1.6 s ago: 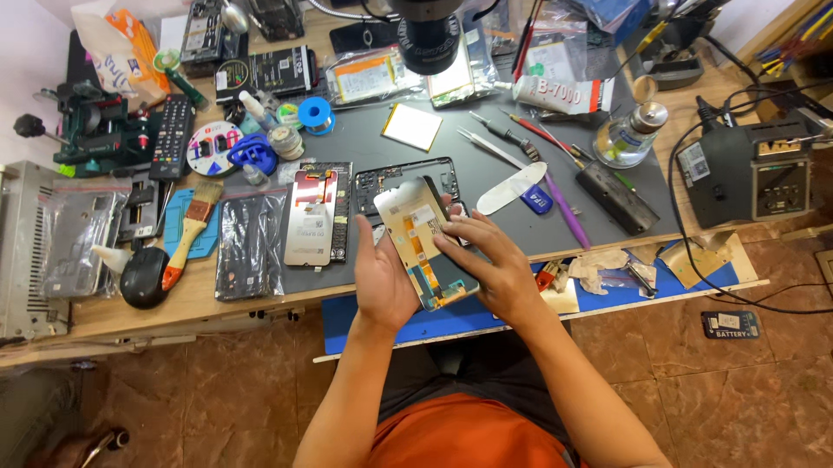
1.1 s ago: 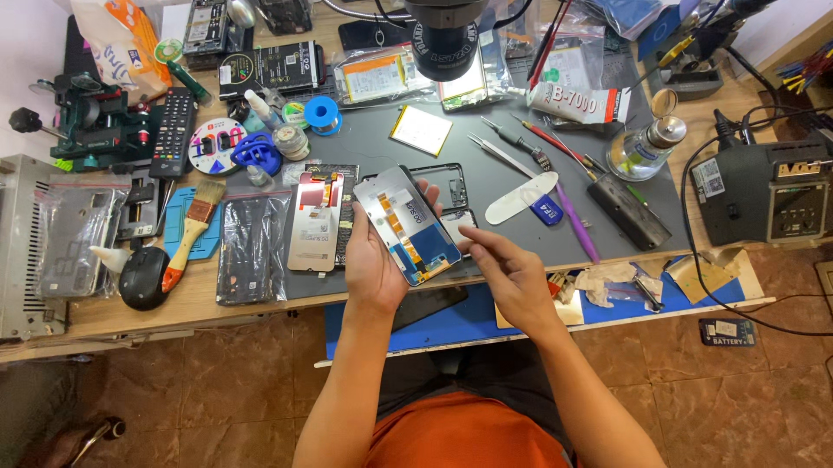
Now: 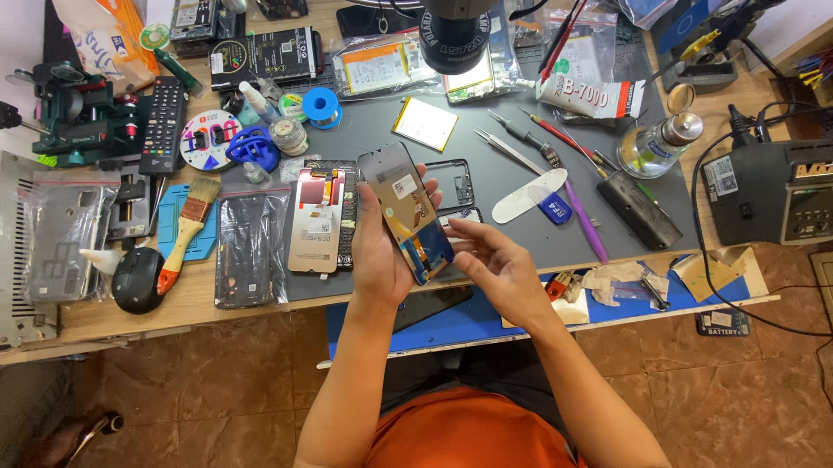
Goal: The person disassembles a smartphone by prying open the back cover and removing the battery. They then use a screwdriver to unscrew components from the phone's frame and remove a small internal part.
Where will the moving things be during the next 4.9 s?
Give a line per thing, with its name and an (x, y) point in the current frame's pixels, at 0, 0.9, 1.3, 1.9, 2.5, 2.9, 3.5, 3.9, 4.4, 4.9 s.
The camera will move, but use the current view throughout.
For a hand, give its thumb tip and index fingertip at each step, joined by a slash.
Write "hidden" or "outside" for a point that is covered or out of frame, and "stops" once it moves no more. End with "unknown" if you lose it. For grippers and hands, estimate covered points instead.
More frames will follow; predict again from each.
phone display panel with orange flex cable: (406, 214) (409, 242) (407, 242) (406, 232) (515, 253) (786, 253) (667, 229) stops
phone frame with silver metal plate: (462, 220) (462, 220) (462, 220) (462, 220) (462, 220) (462, 220) (462, 220) (462, 220) (462, 220) (444, 243)
black electric rotary tool with thin metal shaft: (636, 209) (636, 209) (636, 209) (636, 209) (636, 209) (636, 209) (636, 209) (636, 209) (607, 202) (620, 204)
left hand: (360, 189)/(402, 163) (383, 288)/(392, 184) (390, 286)/(406, 188) (381, 198)/(406, 171) (488, 195)/(509, 182) (467, 201)/(476, 182) (374, 217)/(375, 195) (382, 258)/(360, 234) (407, 282)/(375, 230) (403, 282)/(380, 218)
right hand: (454, 255)/(451, 221) (426, 300)/(463, 230) (416, 299)/(441, 231) (452, 252)/(444, 245) (539, 276)/(530, 264) (757, 291)/(760, 279) (701, 266)/(722, 268) (490, 253)/(500, 235) (587, 208)/(614, 185) (607, 214)/(639, 193)

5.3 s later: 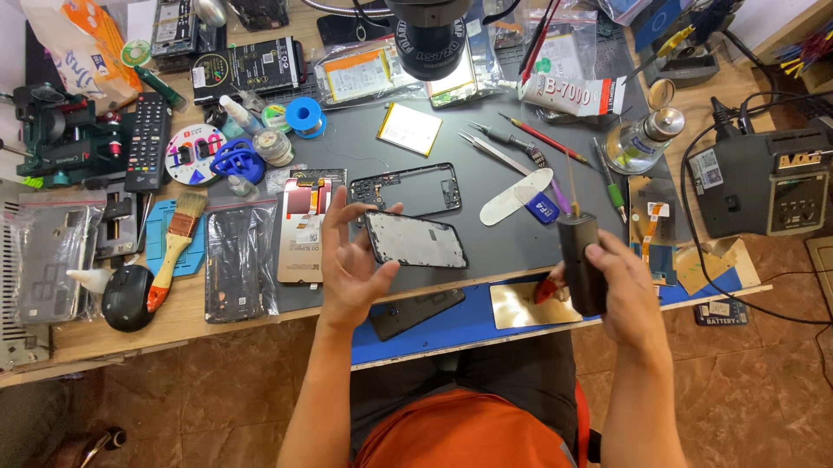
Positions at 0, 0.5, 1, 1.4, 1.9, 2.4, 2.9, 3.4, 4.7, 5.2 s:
phone frame with silver metal plate: (415, 241) (399, 250) (381, 234) (336, 212) (322, 215) (324, 222) (320, 226) (324, 228) stops
black electric rotary tool with thin metal shaft: (582, 260) (487, 277) (471, 279) (465, 298) (457, 302) (452, 303) (449, 305) (446, 303) stops
left hand: (403, 267)/(341, 190) (328, 229)/(358, 172) (320, 220)/(385, 188) (273, 207)/(333, 167) (255, 221)/(312, 171) (260, 234)/(311, 179) (258, 239)/(308, 184) (261, 242)/(309, 185) (272, 240)/(321, 188) (265, 247)/(316, 191)
right hand: (592, 248)/(574, 228) (461, 277)/(468, 250) (445, 276)/(448, 254) (448, 311)/(453, 285) (447, 310)/(443, 284) (442, 311)/(443, 286) (439, 313)/(437, 291) (435, 310)/(434, 288) stops

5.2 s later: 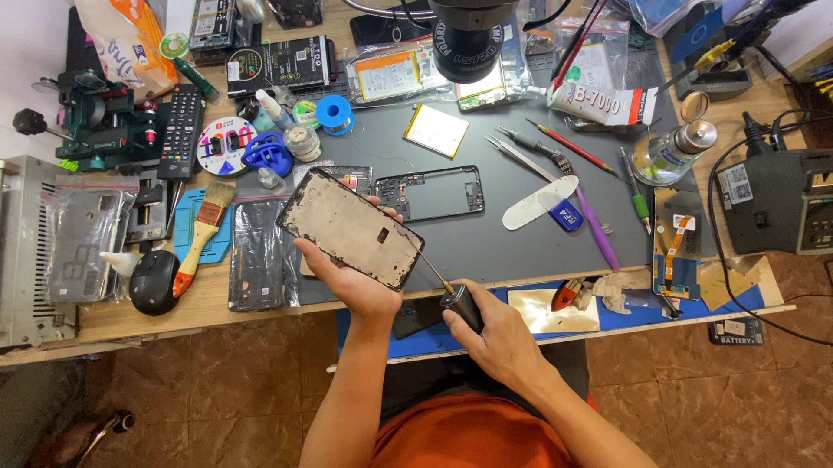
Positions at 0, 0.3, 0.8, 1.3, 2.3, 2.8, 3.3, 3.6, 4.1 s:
phone frame with silver metal plate: (351, 229) (350, 236) (357, 241) (361, 236) (384, 236) (400, 254) (396, 254) stops
black electric rotary tool with thin metal shaft: (461, 307) (455, 309) (457, 305) (457, 303) (471, 294) (500, 267) (508, 260) stops
left hand: (296, 241)/(346, 187) (298, 259)/(340, 196) (307, 262)/(348, 202) (310, 250)/(345, 191) (336, 224)/(388, 194) (379, 215)/(428, 226) (376, 213)/(424, 234) (376, 209)/(422, 237) (376, 211)/(421, 241)
right hand: (450, 313)/(451, 287) (443, 316)/(445, 291) (445, 311)/(447, 286) (445, 308)/(446, 282) (452, 302)/(461, 270) (488, 277)/(491, 242) (496, 269)/(502, 233) (494, 268)/(496, 231) (493, 269)/(494, 233)

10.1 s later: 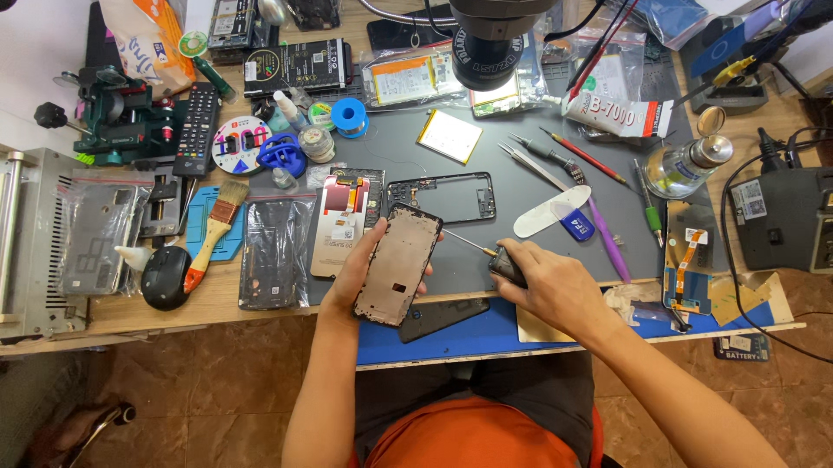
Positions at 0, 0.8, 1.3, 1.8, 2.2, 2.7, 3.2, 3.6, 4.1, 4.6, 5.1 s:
black electric rotary tool with thin metal shaft: (506, 266) (506, 276) (506, 277) (507, 275) (507, 275) (507, 276) (506, 279) (505, 283) (504, 307) (497, 324) (503, 332)
left hand: (381, 215)/(433, 252) (376, 217)/(428, 239) (376, 219)/(425, 235) (375, 218)/(425, 234) (375, 219)/(426, 235) (375, 218)/(427, 235) (373, 218)/(425, 232) (370, 221)/(423, 233) (371, 223)/(424, 237) (368, 222)/(422, 235) (359, 222)/(414, 230)
right hand: (495, 277)/(502, 244) (497, 286)/(498, 255) (495, 288)/(498, 256) (498, 287)/(498, 256) (496, 289)/(497, 256) (496, 289)/(496, 257) (497, 291)/(496, 259) (497, 293)/(496, 264) (498, 316)/(495, 289) (489, 335)/(483, 303) (496, 346)/(494, 313)

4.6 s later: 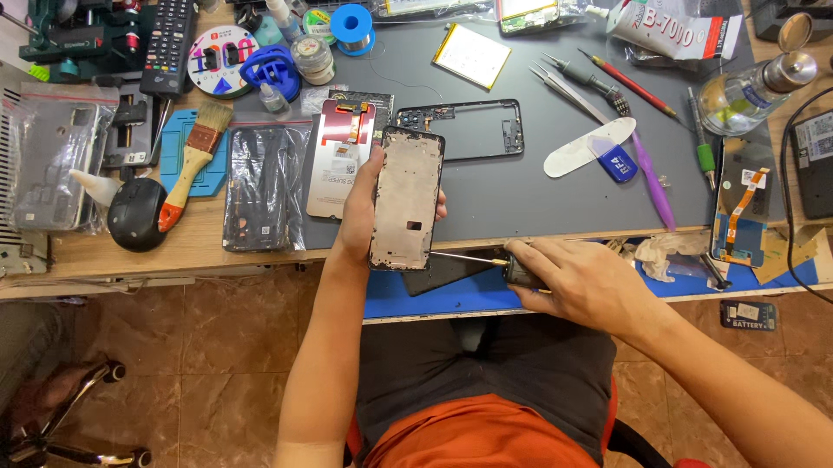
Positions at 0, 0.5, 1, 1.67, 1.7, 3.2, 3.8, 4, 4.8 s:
phone frame with silver metal plate: (406, 199) (401, 195) (396, 195) (401, 173) (401, 173) (400, 177) (406, 177) (402, 177) (384, 175)
black electric rotary tool with thin metal shaft: (523, 272) (528, 282) (525, 285) (544, 272) (544, 271) (523, 285) (518, 287) (512, 291) (498, 302)
left hand: (376, 148)/(439, 168) (365, 148)/(429, 161) (354, 151)/(420, 161) (340, 158)/(414, 135) (340, 159)/(414, 135) (342, 161)/(414, 141) (345, 158)/(422, 143) (344, 161)/(415, 137) (322, 178)/(387, 143)
right hand: (513, 284)/(508, 247) (519, 298)/(519, 260) (515, 299)/(515, 260) (528, 288)/(533, 244) (528, 287)/(534, 243) (510, 298)/(511, 258) (506, 299)/(505, 260) (501, 303)/(500, 262) (482, 315)/(480, 271)

